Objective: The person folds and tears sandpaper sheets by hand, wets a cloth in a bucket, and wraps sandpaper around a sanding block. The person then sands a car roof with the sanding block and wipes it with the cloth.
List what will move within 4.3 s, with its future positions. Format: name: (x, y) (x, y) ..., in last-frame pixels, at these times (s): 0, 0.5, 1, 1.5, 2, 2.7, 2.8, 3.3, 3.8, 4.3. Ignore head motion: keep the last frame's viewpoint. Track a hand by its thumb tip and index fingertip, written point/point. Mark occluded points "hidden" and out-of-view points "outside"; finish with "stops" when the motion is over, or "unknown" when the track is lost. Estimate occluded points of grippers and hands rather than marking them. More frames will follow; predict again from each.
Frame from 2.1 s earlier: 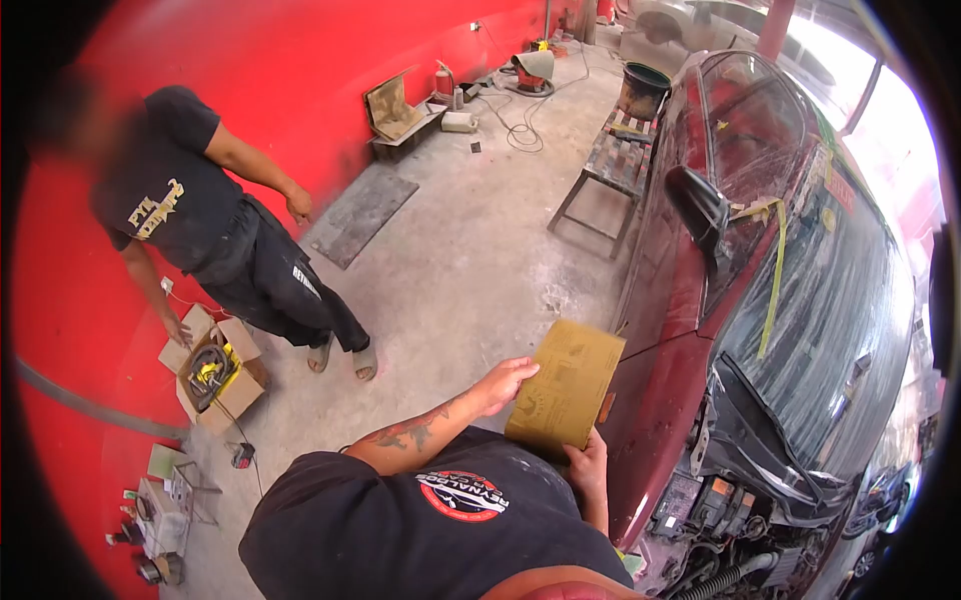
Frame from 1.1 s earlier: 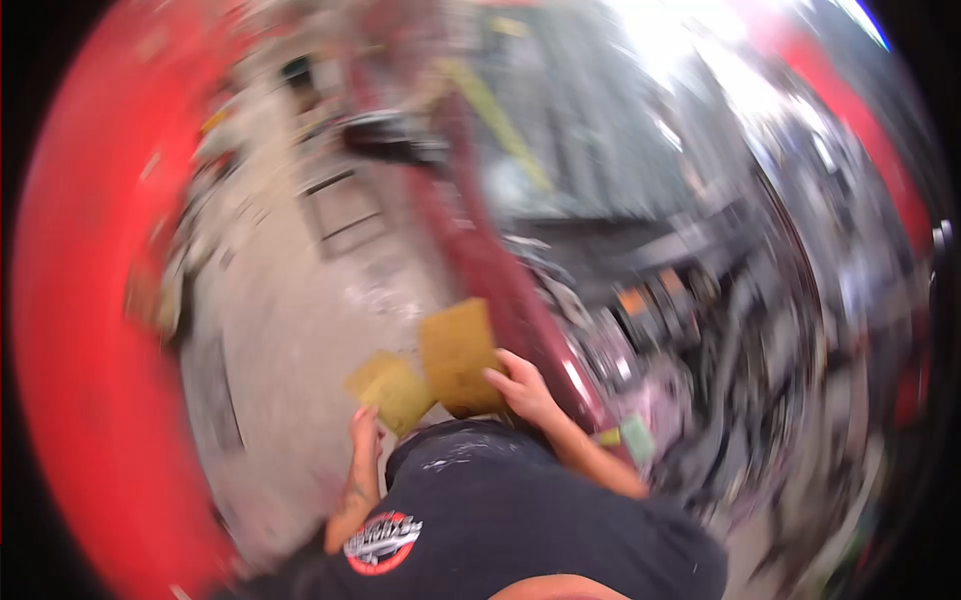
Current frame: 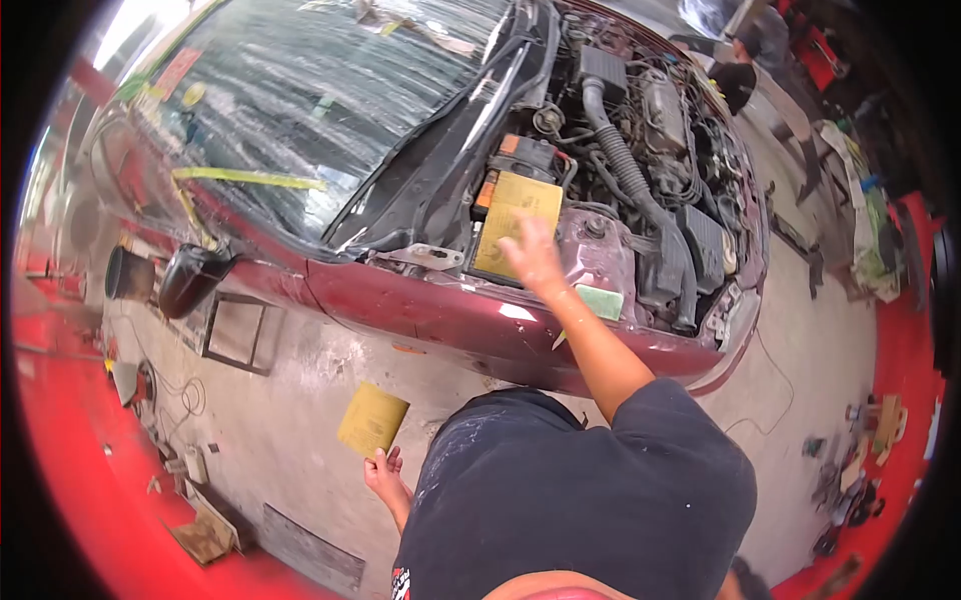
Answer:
yellow sandpaper piece with dark face: (372, 420) (397, 390) (409, 371) (397, 383) (393, 383) (404, 399) (407, 401) (403, 418) (407, 423) (417, 410)
left hand: (377, 449)/(379, 448) (372, 405)/(332, 379) (389, 389)/(387, 377) (378, 403)/(382, 396) (368, 407)/(372, 396) (370, 417)/(366, 427) (369, 415)/(365, 425) (350, 412)/(346, 423) (389, 434)/(396, 442) (410, 439)/(410, 450)
right hand: (503, 242)/(515, 212) (418, 385)/(412, 341) (427, 350)/(428, 348) (421, 362)/(422, 359) (419, 363)/(416, 361) (422, 371)/(423, 367) (426, 371)/(427, 365) (426, 393)/(429, 387) (435, 408)/(438, 407) (453, 403)/(457, 406)

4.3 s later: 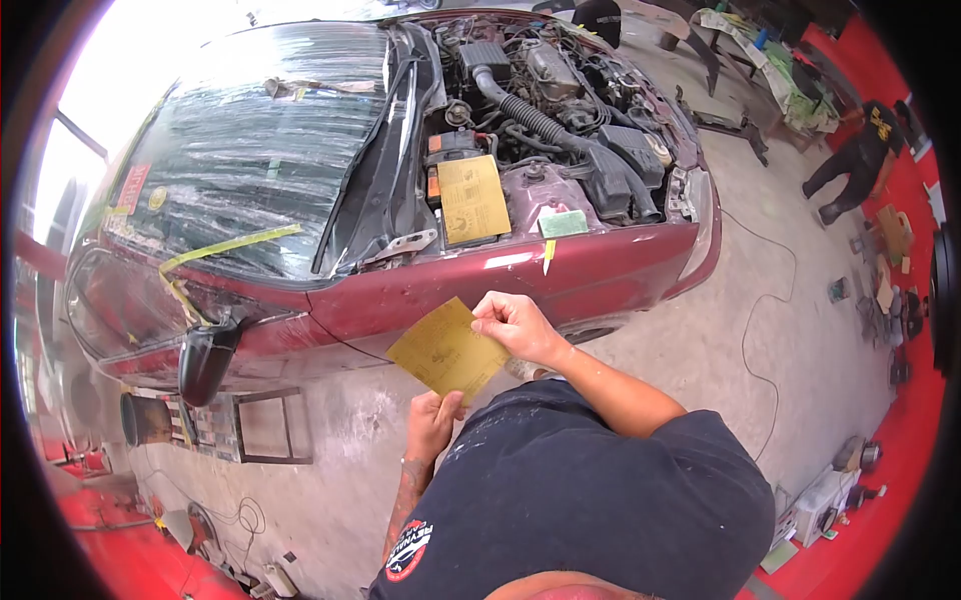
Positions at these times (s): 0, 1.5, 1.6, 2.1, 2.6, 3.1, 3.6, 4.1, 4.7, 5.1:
yellow sandpaper piece with dark face: (447, 352) (466, 353) (467, 352) (463, 380) (456, 390) (458, 385) (427, 390) (346, 441) (336, 488) (270, 554)
yellow sandpaper piece: hidden hidden hidden hidden hidden (519, 352) (484, 351) (464, 226) (372, 214) (362, 227)
left hand: (454, 388)/(460, 406) (417, 355)/(416, 334) (420, 354)/(415, 330) (416, 365)/(413, 348) (427, 351)/(420, 343) (435, 376)/(432, 367) (414, 404)/(416, 419) (329, 458)/(334, 450) (324, 503)/(330, 494) (263, 561)/(267, 554)
right hand: (474, 324)/(479, 326) (468, 340)/(458, 291) (465, 344)/(455, 295) (437, 362)/(433, 339) (431, 346)/(437, 344) (471, 331)/(480, 330) (475, 294)/(477, 298) (490, 185)/(488, 190) (393, 191)/(403, 183) (286, 344)/(281, 332)

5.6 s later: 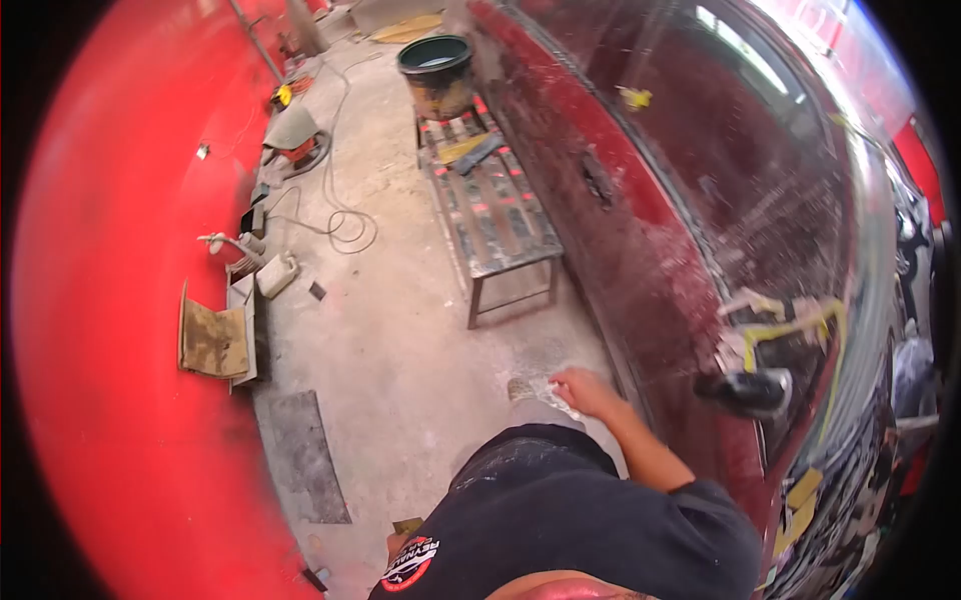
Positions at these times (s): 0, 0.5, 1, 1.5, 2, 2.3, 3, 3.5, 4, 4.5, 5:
yellow sandpaper piece with dark face: (405, 532) (343, 393) (341, 225) (358, 107) (414, 54) (432, 44) (380, 65) (379, 91) (399, 105) stops
yellow cloth: hidden (450, 66) (450, 66) (450, 66) (450, 66) (450, 66) (451, 69) (426, 93) (428, 103) (434, 86) (443, 62)
left hand: (415, 523)/(411, 532) (340, 388)/(345, 393) (276, 238)/(272, 242) (354, 104)/(357, 107) (414, 44)/(420, 50) (432, 35)/(441, 42) (444, 89)/(456, 87) (427, 96)/(429, 99) (438, 99)/(449, 94) (432, 84)/(433, 88) (457, 47)/(456, 62)
right hand: (557, 386)/(554, 379) (495, 215)/(499, 215) (478, 298)/(479, 299) (508, 76)/(537, 63) (404, 103)/(421, 106) (409, 57)/(427, 61) (361, 69)/(364, 71) (356, 91)/(364, 95) (377, 101)/(385, 110) stops

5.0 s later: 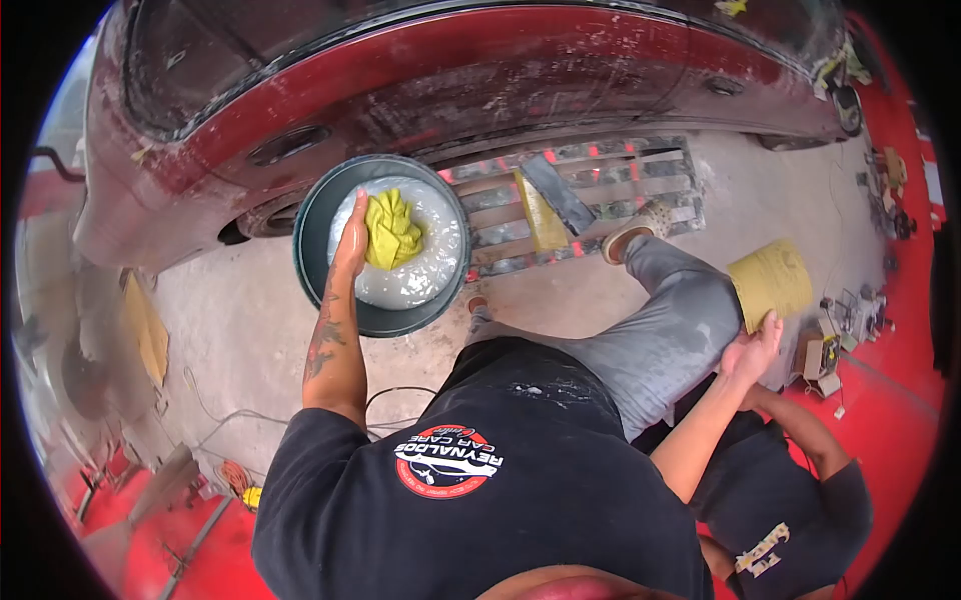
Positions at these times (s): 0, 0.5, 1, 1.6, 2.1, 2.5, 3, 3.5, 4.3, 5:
yellow sandpaper piece with dark face: (770, 283) (763, 293) (762, 295) (774, 270) (703, 193) (696, 204) (688, 202) stops
yellow cloth: (390, 228) hidden hidden (416, 237) (398, 286) stops
left hand: (364, 190)/(387, 201) (415, 244)/(411, 247) (426, 264)/(425, 267) (412, 237)/(414, 225) (401, 313)/(390, 290) (404, 312)/(391, 291) (405, 310)/(393, 291) (405, 312)/(393, 291) (404, 312)/(394, 292) (405, 308)/(392, 280)
right hand: (773, 313)/(774, 302) (769, 319)/(769, 313) (769, 319)/(770, 313) (778, 297)/(778, 290) (720, 208)/(719, 208) (713, 212)/(714, 214) (705, 213)/(706, 214) stops

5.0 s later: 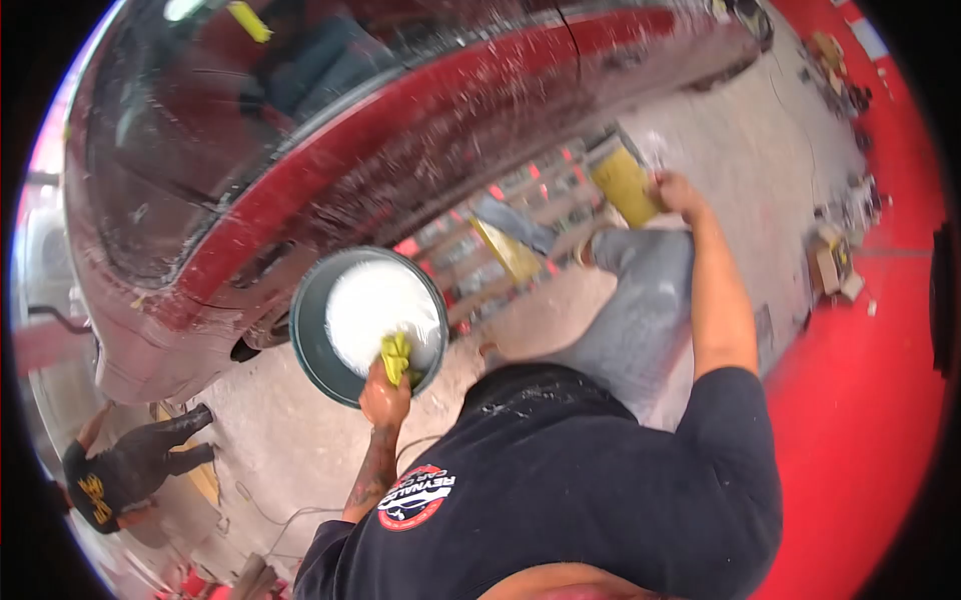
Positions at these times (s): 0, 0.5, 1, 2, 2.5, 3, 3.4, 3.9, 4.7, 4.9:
yellow sandpaper piece with dark face: (625, 183) (626, 188) (677, 183) (776, 309) (819, 249) (730, 155) (719, 135) (750, 78) (797, 115) (806, 139)
green sanding block: hidden hidden hidden hidden hidden hidden (763, 8) (763, 8) (752, 6) outside
left hand: (405, 375)/(386, 355) (405, 374)/(386, 354) (414, 375)/(390, 357) (778, 275)/(779, 248) (825, 239)/(822, 239) (731, 153)/(723, 151) (721, 133)/(714, 132) (754, 80)/(747, 74) (802, 119)/(794, 116) (812, 146)/(804, 142)
right hand: (647, 188)/(647, 193) (648, 190)/(646, 193) (700, 198)/(699, 198) (775, 322)/(773, 318) (819, 266)/(816, 262) (813, 259)/(811, 260) (831, 118)/(829, 115) (783, 22)/(781, 18) (756, 8)/outside outside

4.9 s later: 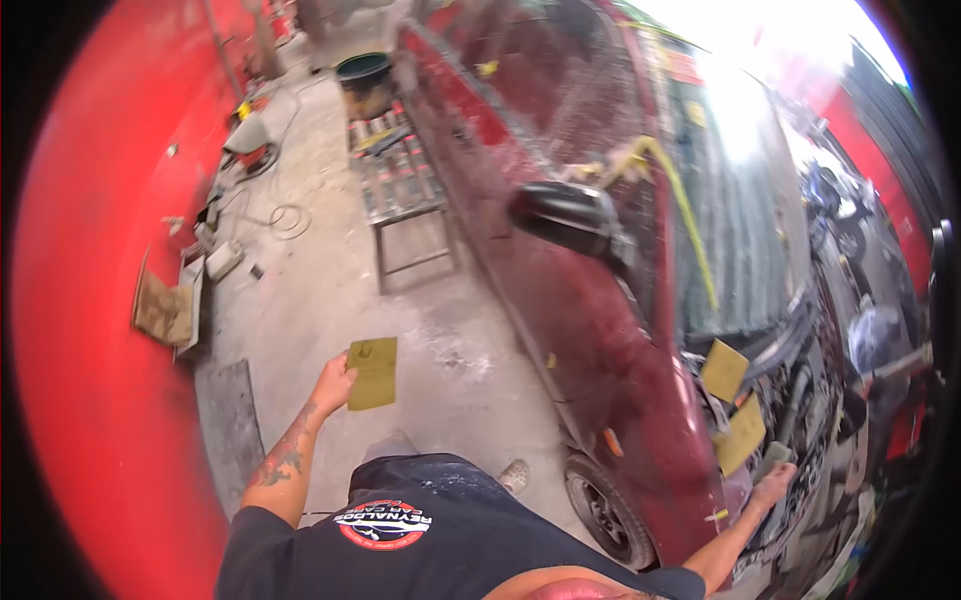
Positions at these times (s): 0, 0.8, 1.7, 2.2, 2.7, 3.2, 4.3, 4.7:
yellow sandpaper piece with dark face: (371, 374) (285, 199) (360, 53) (388, 62) (436, 25) (457, 10) outside outside
green sanding block: (776, 457) (295, 191) (365, 53) (391, 63) (440, 27) (458, 16) outside outside
yellow cloth: hidden hidden (347, 36) (366, 84) (356, 68) outside outside (662, 2)
left hand: (354, 372)/(364, 356) (278, 195)/(287, 186) (358, 51)/(361, 46) (373, 96)/(375, 92) (355, 59)/(355, 62) outside outside (672, 28)/(690, 35)
right hand: (778, 464)/(783, 463) (289, 200)/(296, 179) (357, 53)/(366, 54) (385, 60)/(397, 62) (435, 19)/(451, 27) (461, 5)/(470, 16) outside outside

